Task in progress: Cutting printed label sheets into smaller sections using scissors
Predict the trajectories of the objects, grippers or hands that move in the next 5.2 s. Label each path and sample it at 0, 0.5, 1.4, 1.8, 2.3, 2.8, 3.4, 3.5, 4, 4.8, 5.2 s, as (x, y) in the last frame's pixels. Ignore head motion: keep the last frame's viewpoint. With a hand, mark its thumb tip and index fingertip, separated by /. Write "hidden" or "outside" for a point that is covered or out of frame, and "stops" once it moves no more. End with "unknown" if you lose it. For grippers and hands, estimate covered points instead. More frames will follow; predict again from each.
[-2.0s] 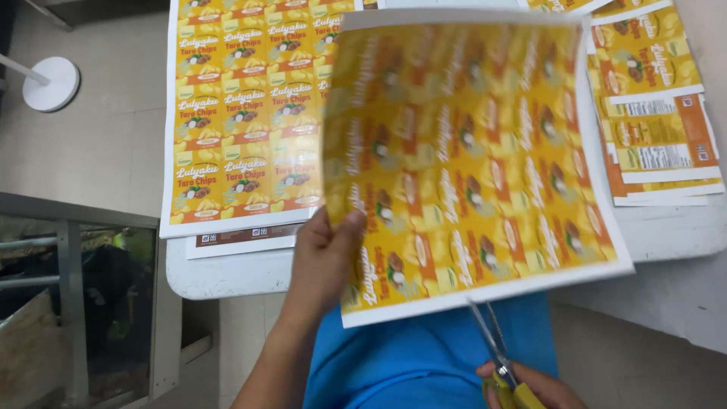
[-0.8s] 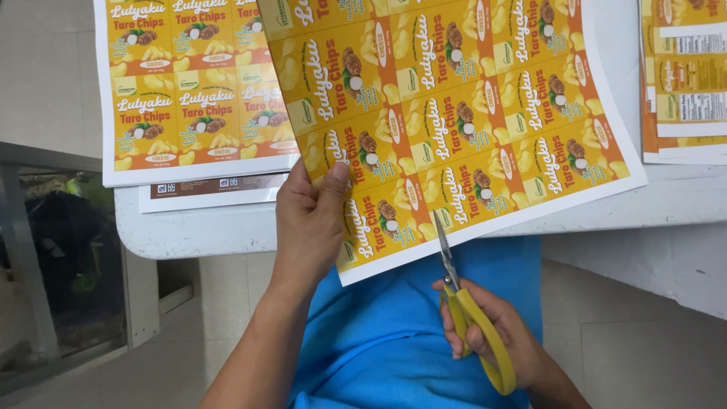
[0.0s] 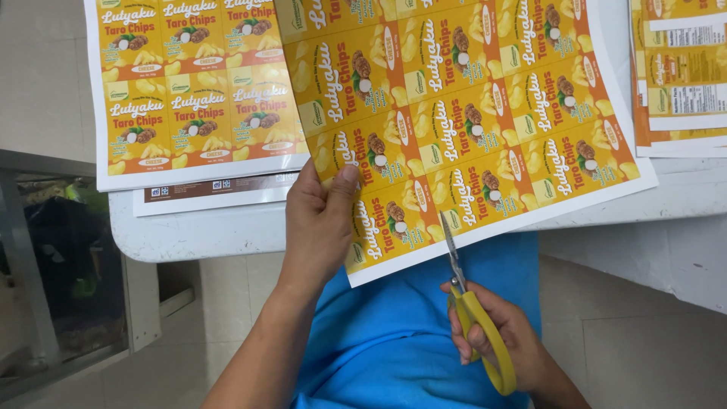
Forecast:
yellow taro chips label sheet: (454, 116) (455, 114) (465, 112) (464, 115) (462, 112) (467, 122) (470, 125) (469, 124) (472, 138) (478, 143) (475, 144)
left hand: (354, 167)/(355, 155) (361, 170)/(356, 146) (359, 119)/(354, 100) (359, 118)/(354, 97) (359, 120)/(354, 99) (367, 140)/(365, 121) (369, 142)/(366, 122) (369, 142)/(366, 122) (373, 155)/(370, 136) stops
right hand: (470, 327)/(440, 288) (469, 327)/(443, 288) (467, 330)/(440, 291) (465, 334)/(442, 294) (461, 336)/(444, 290) (467, 329)/(444, 317) (461, 328)/(448, 327) (461, 330)/(447, 328) (471, 327)/(456, 332) (465, 341)/(482, 292) (470, 337)/(469, 276)

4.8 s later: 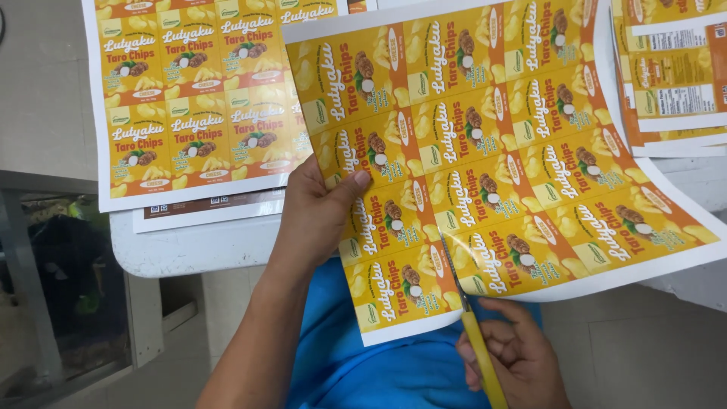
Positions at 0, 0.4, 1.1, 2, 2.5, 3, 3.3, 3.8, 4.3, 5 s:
yellow-handled scissors: (470, 322) (473, 323) (479, 316) (476, 315) (477, 310) (474, 309) (476, 312) (478, 303) stops
yellow taro chips label sheet: (471, 159) (468, 160) (474, 171) (474, 172) (477, 181) (477, 183) (477, 187) (490, 201) (491, 202) (492, 213)
left hand: (368, 174)/(366, 157) (369, 175)/(368, 158) (375, 191)/(376, 171) (375, 191)/(375, 175) (381, 200)/(380, 185) (381, 203)/(381, 189) (381, 207)/(380, 189) (390, 222)/(392, 206) (392, 222)/(395, 208) (389, 202)/(393, 184)
right hand: (467, 353)/(482, 303) (471, 350)/(468, 287) (488, 353)/(442, 325) (474, 346)/(456, 295) (482, 342)/(452, 296) (476, 341)/(450, 295) (475, 345)/(455, 299) (485, 336)/(445, 292) (479, 339)/(447, 290) (478, 335)/(447, 286)

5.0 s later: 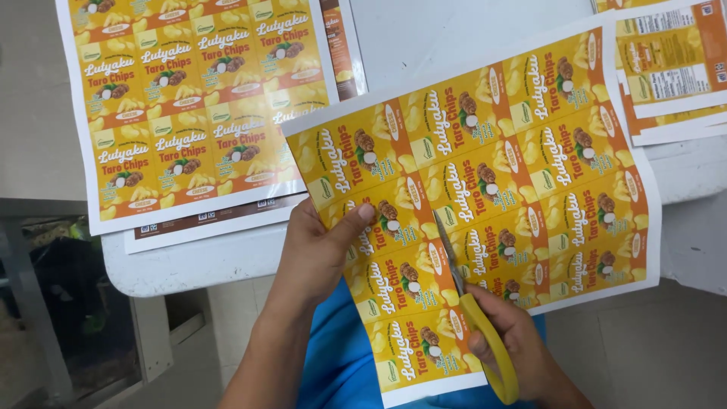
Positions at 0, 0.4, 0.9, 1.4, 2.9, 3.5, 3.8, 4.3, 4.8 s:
yellow-handled scissors: (468, 302) (467, 302) (466, 301) (464, 288) (456, 271) (459, 273) (458, 265) (456, 264) (456, 252)
yellow taro chips label sheet: (477, 214) (478, 214) (479, 213) (482, 215) (485, 215) (489, 220) stops
left hand: (372, 209)/(377, 190) (371, 210)/(375, 194) (372, 208)/(379, 196) (374, 212)/(378, 197) (375, 217)/(380, 202) (369, 189)/(371, 177) (369, 192)/(370, 180) stops
right hand: (471, 338)/(440, 288) (468, 336)/(441, 288) (468, 337)/(441, 290) (467, 322)/(437, 274) (455, 305)/(426, 269) (460, 309)/(438, 263) (462, 299)/(428, 264) (455, 299)/(427, 263) (460, 288)/(423, 249)

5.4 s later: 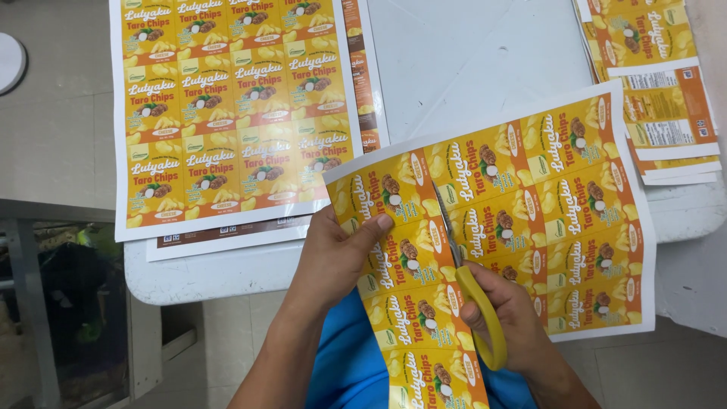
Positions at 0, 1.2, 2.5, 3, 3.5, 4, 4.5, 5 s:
yellow-handled scissors: (465, 274) (468, 258) (463, 239) (519, 186) (554, 171) (544, 180) (614, 246) (503, 368)
yellow taro chips label sheet: (500, 244) (518, 237) (536, 233) (552, 209) (552, 209) (552, 209) (522, 250) (427, 192)
narrow yellow label strip: hidden hidden hidden (389, 208) (470, 4) outside stops
left hand: (390, 218)/(390, 208) (394, 227)/(399, 219) (398, 233)/(403, 225) (352, 126)/(354, 116) outside (462, 108)/(472, 124) (488, 299)/(487, 303) (335, 193)/(334, 204)
right hand: (465, 308)/(440, 279) (470, 293)/(434, 266) (461, 270)/(429, 242) (541, 190)/(487, 182) (604, 155)/(525, 159) (577, 199)/(499, 214) (663, 285)/(563, 229) outside/(475, 350)

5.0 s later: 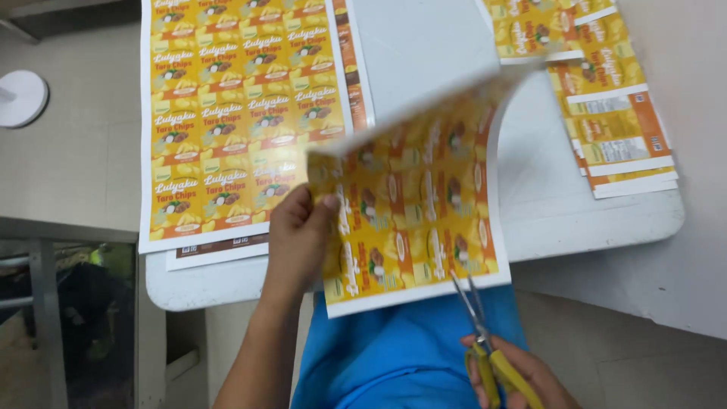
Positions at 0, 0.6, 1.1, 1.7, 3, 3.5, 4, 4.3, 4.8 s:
yellow-handled scissors: (486, 352) (451, 321) stops
yellow taro chips label sheet: (415, 199) (405, 157) (403, 163) (403, 163) (400, 166) (401, 166) (408, 173) stops
left hand: (333, 199)/(332, 208) (336, 191)/(337, 189) (334, 193)/(336, 191) (336, 194)/(338, 193) (336, 195)/(337, 195) (337, 195)/(338, 191) (343, 201)/(343, 195) stops
right hand: (513, 392)/(462, 340) (460, 355)/(427, 310) (453, 351)/(427, 305) (451, 351)/(428, 305) (448, 347)/(429, 306) (444, 344)/(430, 307) (450, 345)/(425, 312) (450, 349)/(428, 312) (451, 352)/(432, 312)

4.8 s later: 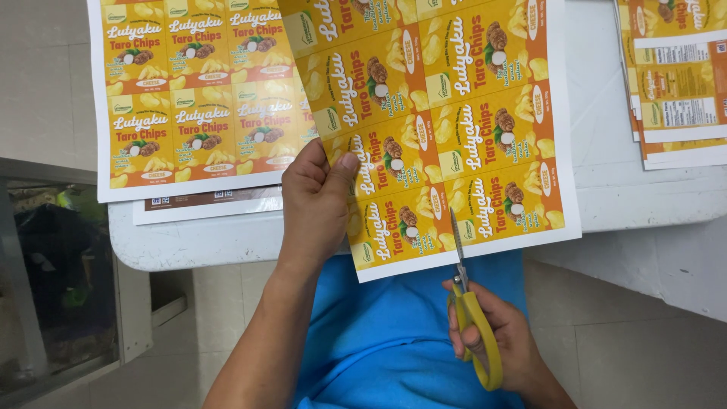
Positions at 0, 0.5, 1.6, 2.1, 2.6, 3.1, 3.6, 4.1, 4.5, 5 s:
yellow-handled scissors: (468, 298) (467, 298) (473, 298) (475, 296) (475, 295) (476, 299) (479, 293) (478, 294) (484, 290) (484, 289)
yellow taro chips label sheet: (435, 125) (435, 125) (444, 133) (451, 140) (449, 141) (447, 143) (452, 145) (453, 145) (460, 147) (462, 146)
left hand: (356, 156)/(357, 149) (356, 158)/(359, 147) (367, 174)/(371, 161) (374, 181)/(376, 166) (373, 182)/(376, 169) (372, 186)/(376, 169) (378, 191)/(380, 170) (380, 191)/(383, 173) (384, 197)/(388, 174) (386, 197)/(390, 177)
right hand: (469, 334)/(445, 286) (463, 334)/(444, 286) (471, 335)/(451, 323) (478, 333)/(458, 324) (471, 331)/(456, 323) (471, 332)/(469, 269) (477, 325)/(450, 291) (475, 327)/(451, 305) (485, 323)/(459, 311) (479, 317)/(457, 297)

